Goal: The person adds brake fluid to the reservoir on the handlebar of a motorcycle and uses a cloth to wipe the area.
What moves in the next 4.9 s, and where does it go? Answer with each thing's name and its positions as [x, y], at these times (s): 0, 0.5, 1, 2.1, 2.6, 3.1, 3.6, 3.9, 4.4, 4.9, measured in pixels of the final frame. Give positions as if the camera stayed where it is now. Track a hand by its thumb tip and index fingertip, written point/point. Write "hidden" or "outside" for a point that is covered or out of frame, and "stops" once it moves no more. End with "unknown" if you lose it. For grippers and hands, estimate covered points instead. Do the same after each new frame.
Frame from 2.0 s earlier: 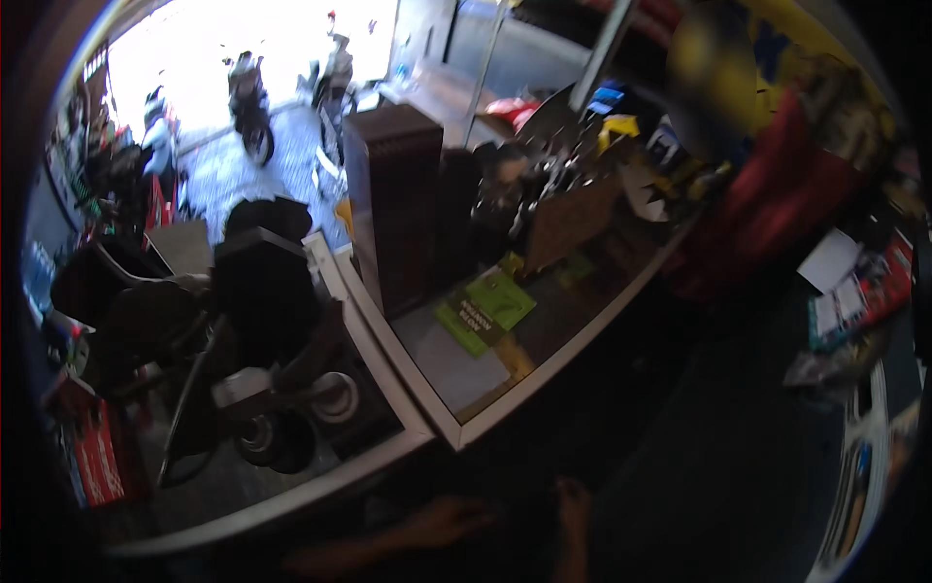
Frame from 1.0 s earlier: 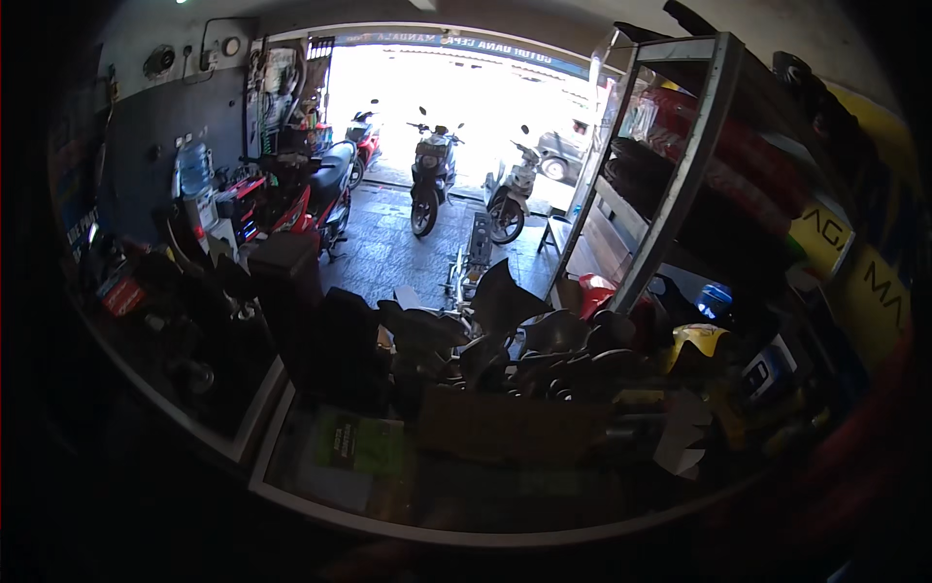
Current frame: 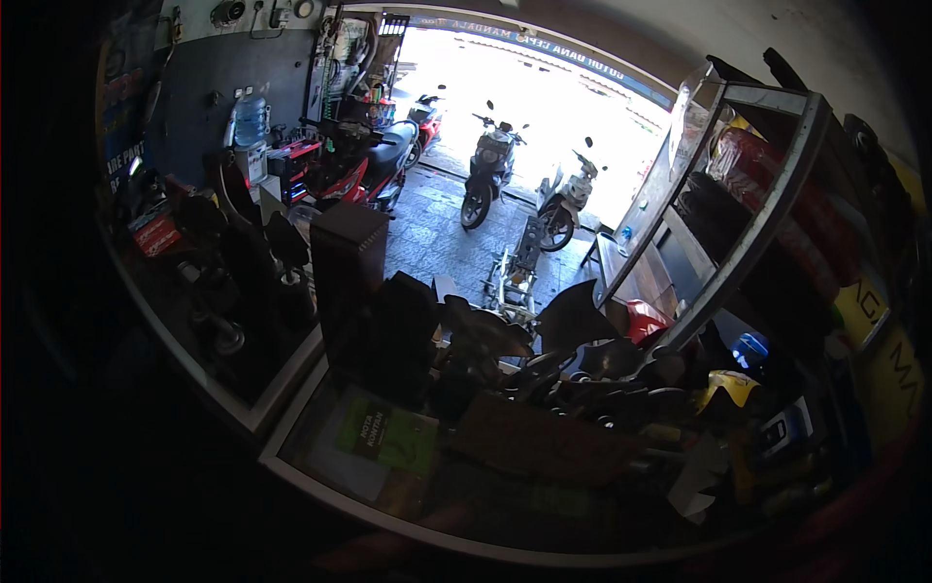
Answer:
left hand: [462, 523]/[473, 499] [454, 530]/[464, 503] outside/[425, 572] [407, 510]/[402, 497] stops
right hand: outside [512, 552]/[516, 544] [512, 521]/[523, 510] [467, 532]/[489, 514] [470, 534]/[490, 515] [468, 537]/[486, 518] stops

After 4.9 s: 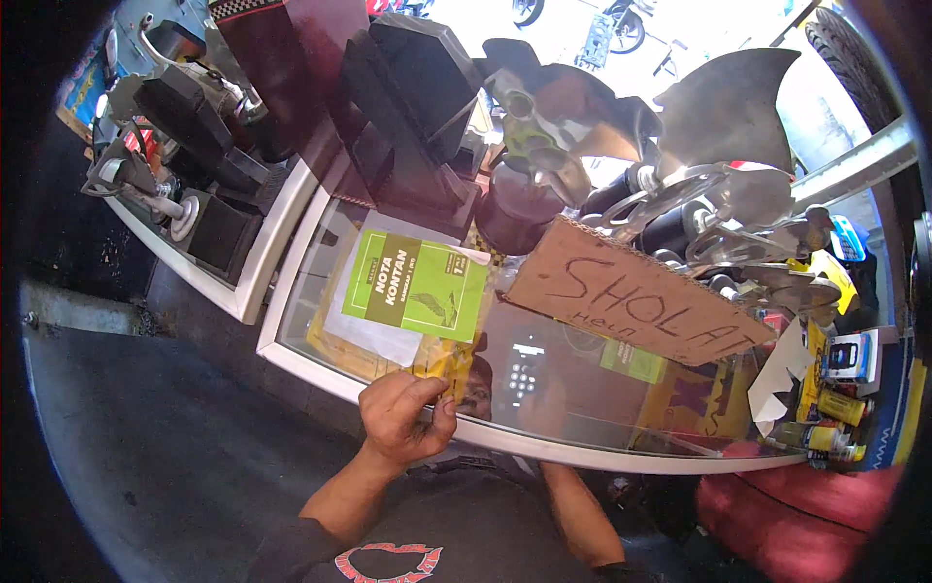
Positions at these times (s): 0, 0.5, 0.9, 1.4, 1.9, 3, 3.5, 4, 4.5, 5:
right hand: [530, 396]/[550, 370] [538, 400]/[556, 373] [533, 399]/[546, 373] [540, 399]/[554, 374] [549, 395]/[566, 373] [548, 408]/[563, 379] [540, 402]/[550, 374] [542, 401]/[556, 372] [524, 396]/[537, 365] [541, 402]/[558, 377]

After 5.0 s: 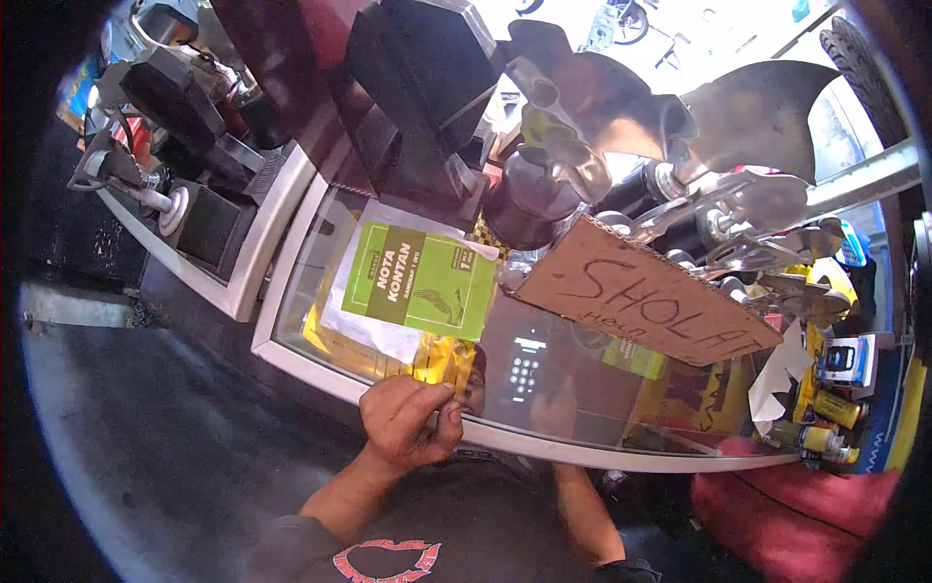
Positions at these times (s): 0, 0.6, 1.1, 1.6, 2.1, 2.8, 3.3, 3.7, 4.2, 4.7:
right hand: [541, 396]/[558, 371] [543, 404]/[555, 386] [539, 396]/[557, 375] [532, 407]/[550, 376] [529, 403]/[549, 378] [522, 400]/[551, 372] [521, 383]/[535, 356] [518, 380]/[526, 357] [539, 375]/[557, 356] [527, 379]/[541, 354]

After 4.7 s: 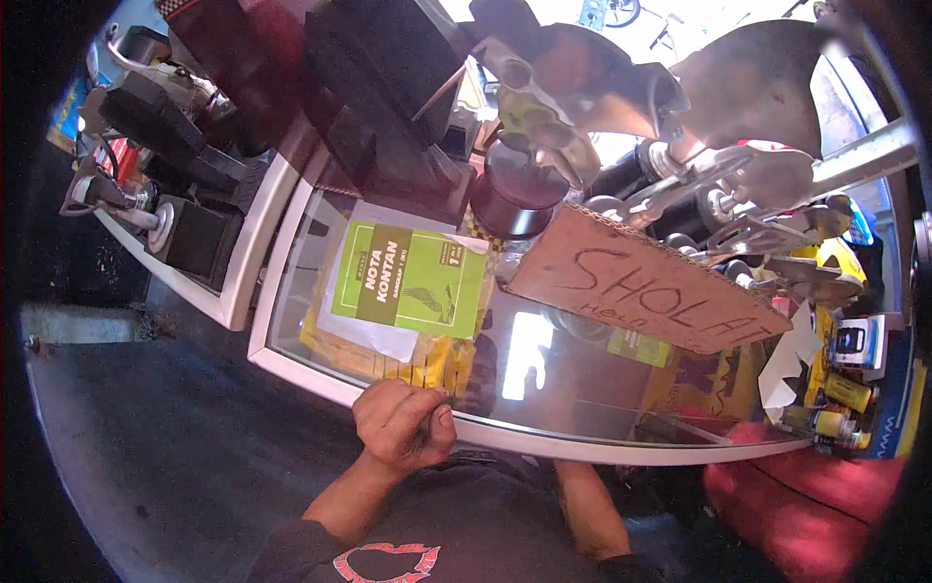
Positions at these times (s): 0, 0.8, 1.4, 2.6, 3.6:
right hand: [531, 372]/[545, 346] [548, 387]/[555, 370] [539, 393]/[549, 375] [533, 396]/[546, 376] [533, 398]/[548, 376]

